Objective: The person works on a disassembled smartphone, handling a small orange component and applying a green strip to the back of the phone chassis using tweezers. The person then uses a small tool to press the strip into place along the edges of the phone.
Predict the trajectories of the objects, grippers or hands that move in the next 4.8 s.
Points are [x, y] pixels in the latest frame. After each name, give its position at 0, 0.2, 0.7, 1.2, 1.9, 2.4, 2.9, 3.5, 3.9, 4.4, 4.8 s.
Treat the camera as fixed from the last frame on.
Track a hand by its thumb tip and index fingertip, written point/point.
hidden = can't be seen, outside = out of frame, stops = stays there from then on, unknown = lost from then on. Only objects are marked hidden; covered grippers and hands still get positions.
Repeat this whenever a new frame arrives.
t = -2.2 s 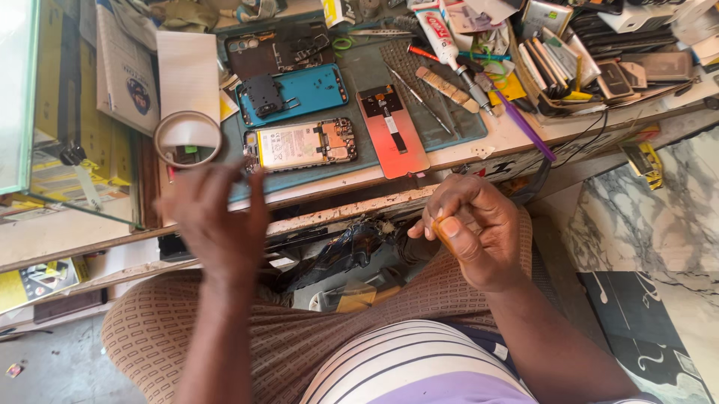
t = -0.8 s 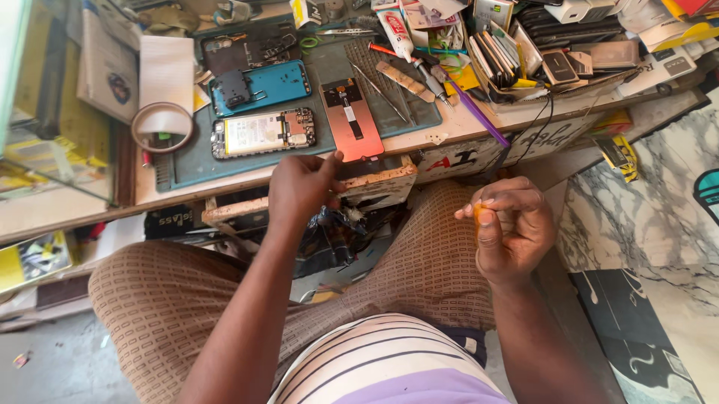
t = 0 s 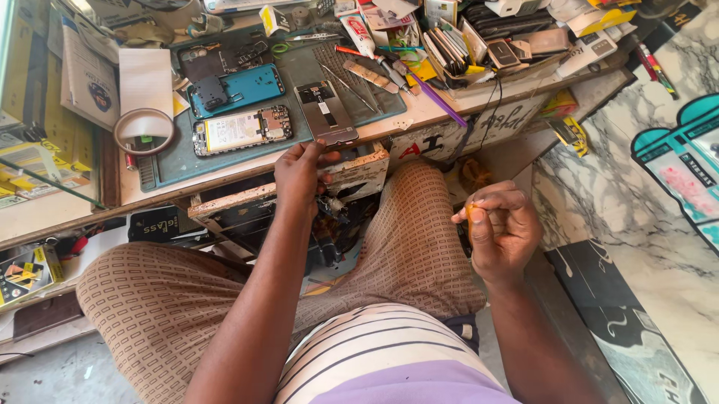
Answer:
phone display panel with flex cable: [326, 113] [335, 128] [416, 224] [429, 246] [436, 251] stops
small amber tape strip: [471, 212] [478, 211] [510, 210] [484, 200] [470, 202] [456, 212] [428, 204] [426, 215] [430, 213] [413, 229] [415, 231]
left hand: [319, 141]/[323, 148] [321, 159]/[329, 167] [394, 262]/[397, 266] [412, 286]/[404, 294] [438, 204]/[437, 193] [427, 195]/[430, 203] [420, 197]/[426, 221] [421, 211]/[426, 222] [418, 210]/[421, 217] [396, 217]/[398, 227] [396, 220]/[401, 231]
right hand: [476, 209]/[480, 203] [486, 210]/[493, 203] [515, 208]/[520, 205] [489, 180]/[485, 180] [474, 182]/[466, 183] [456, 194]/[451, 196] [436, 207]/[436, 204] [428, 218]/[436, 211] [460, 204]/[439, 203] [448, 221]/[423, 220] [448, 224]/[437, 225]

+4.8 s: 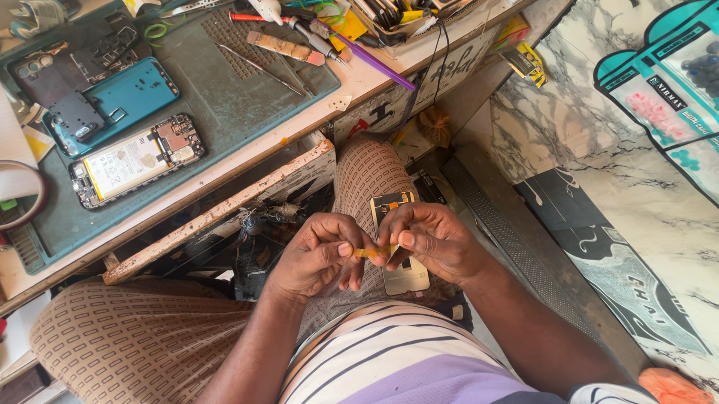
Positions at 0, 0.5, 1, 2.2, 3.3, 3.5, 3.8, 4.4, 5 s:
small amber tape strip: [372, 252] [373, 251] [374, 250] [394, 191] [397, 193] [396, 194] stops
left hand: [346, 246]/[355, 254] [346, 246]/[352, 254] [349, 246]/[353, 253] [373, 196]/[371, 194] [376, 198]/[376, 195] [375, 198]/[376, 198] [375, 198]/[377, 199] [373, 201]/[376, 201] [373, 206]/[374, 203]
right hand: [407, 237]/[396, 238] [399, 235]/[385, 238] [402, 246]/[397, 248] [414, 189]/[413, 188] [418, 192]/[415, 191] stops

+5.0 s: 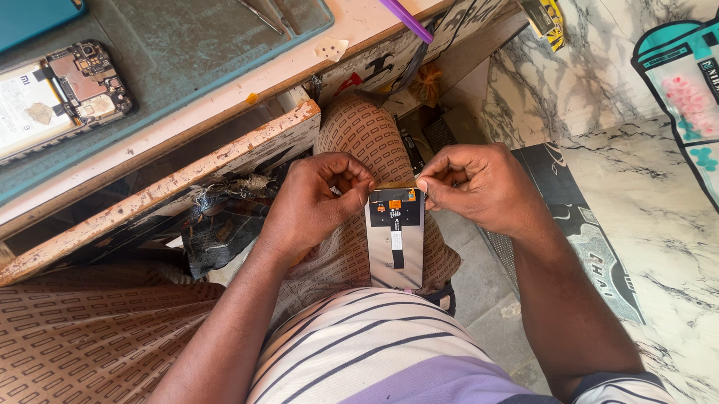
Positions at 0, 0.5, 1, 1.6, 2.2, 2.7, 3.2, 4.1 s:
left hand: [369, 192]/[371, 187] [367, 194]/[370, 188] [367, 196]/[366, 189] [365, 200]/[365, 190] [364, 200]/[365, 191] [359, 192]/[364, 189] [373, 173]/[376, 187] [377, 203]/[376, 198]
right hand: [424, 185]/[421, 183] [424, 185]/[422, 185] [421, 185]/[421, 184] [419, 186]/[419, 184] [411, 193]/[398, 177] [408, 194]/[396, 181] [403, 193]/[390, 179] [414, 174]/[398, 183]

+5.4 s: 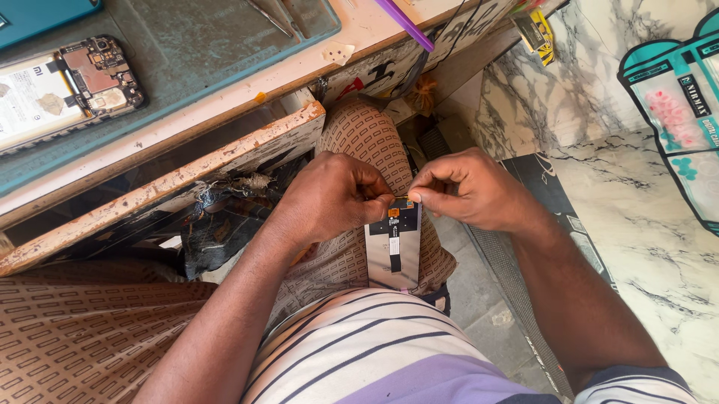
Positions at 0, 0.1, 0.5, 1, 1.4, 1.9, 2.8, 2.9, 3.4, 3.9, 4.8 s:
phone display panel with flex cable: [393, 242] [393, 242] [393, 243] [394, 242] [394, 242] [393, 242] [397, 242] [397, 241] [399, 241] [402, 235] [415, 212]
small amber tape strip: [400, 198] [400, 198] [401, 197] [400, 197] [400, 197] [398, 198] [393, 196] [394, 195] [396, 196] [398, 195] [415, 203]
left hand: [388, 210]/[383, 200] [388, 208]/[384, 201] [387, 209]/[385, 200] [386, 209]/[385, 199] [386, 208]/[385, 198] [386, 207]/[386, 198] [377, 208]/[392, 201] [375, 209]/[395, 200] [383, 205]/[393, 200] [393, 211]/[402, 205] [407, 219]/[416, 199]
right hand: [415, 198]/[415, 199] [413, 197]/[414, 196] [415, 198]/[413, 197] [412, 199]/[413, 198] [416, 195]/[415, 198] [409, 197]/[408, 197] [408, 197]/[406, 195] [408, 197]/[406, 195] [412, 197]/[409, 194] [417, 199]/[417, 188] [424, 213]/[436, 201]

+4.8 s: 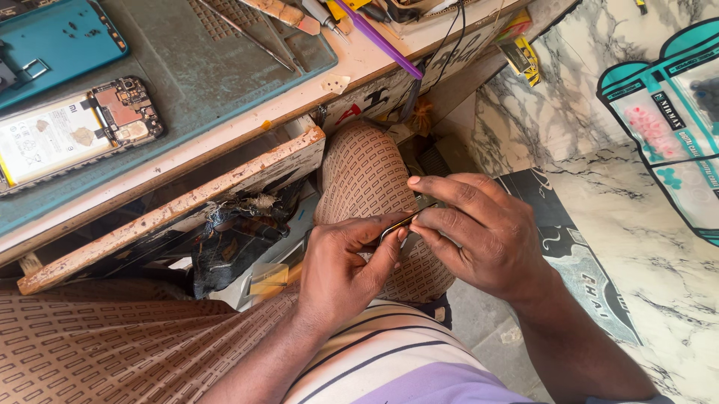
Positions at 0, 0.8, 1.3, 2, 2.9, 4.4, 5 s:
phone display panel with flex cable: [404, 228] [402, 232] [406, 233] [403, 233] [407, 230] [388, 242] [383, 245]
small amber tape strip: [404, 219] [402, 216] [405, 211] [396, 200] [396, 197] [362, 195] [357, 195]
left hand: [398, 235]/[406, 216] [394, 233]/[402, 219] [394, 227]/[400, 218] [385, 219]/[391, 208] [369, 211]/[381, 202] [364, 235]/[364, 184] [351, 225]/[352, 183]
right hand: [414, 228]/[423, 217] [451, 213]/[433, 207] [432, 210]/[426, 191] [421, 210]/[412, 194] [408, 223]/[409, 214] [387, 220]/[383, 212] [382, 219]/[381, 215]

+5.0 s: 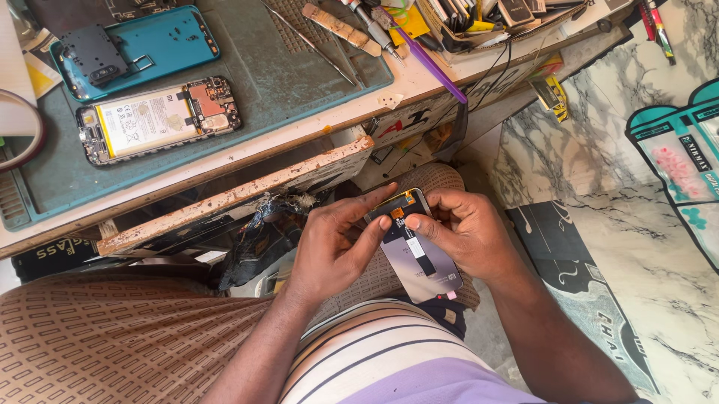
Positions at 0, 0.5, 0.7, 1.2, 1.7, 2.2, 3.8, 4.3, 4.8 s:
phone display panel with flex cable: [413, 245] [413, 245] [411, 244] [408, 245] [407, 245] [371, 224] hidden hidden hidden
small amber tape strip: [393, 198] [393, 197] [392, 197] [389, 196] [383, 196] [342, 177] hidden hidden hidden
left hand: [388, 222]/[391, 187] [380, 222]/[387, 184] [380, 228]/[373, 209] [379, 219]/[369, 216] [356, 204]/[361, 193] [330, 195]/[339, 199] [268, 162]/[266, 159] [270, 161]/[265, 151] [272, 176]/[268, 172]
right hand: [413, 222]/[412, 219] [413, 223]/[411, 221] [410, 222]/[409, 219] [405, 224]/[405, 221] [405, 220]/[401, 217] [375, 231]/[375, 177] unknown

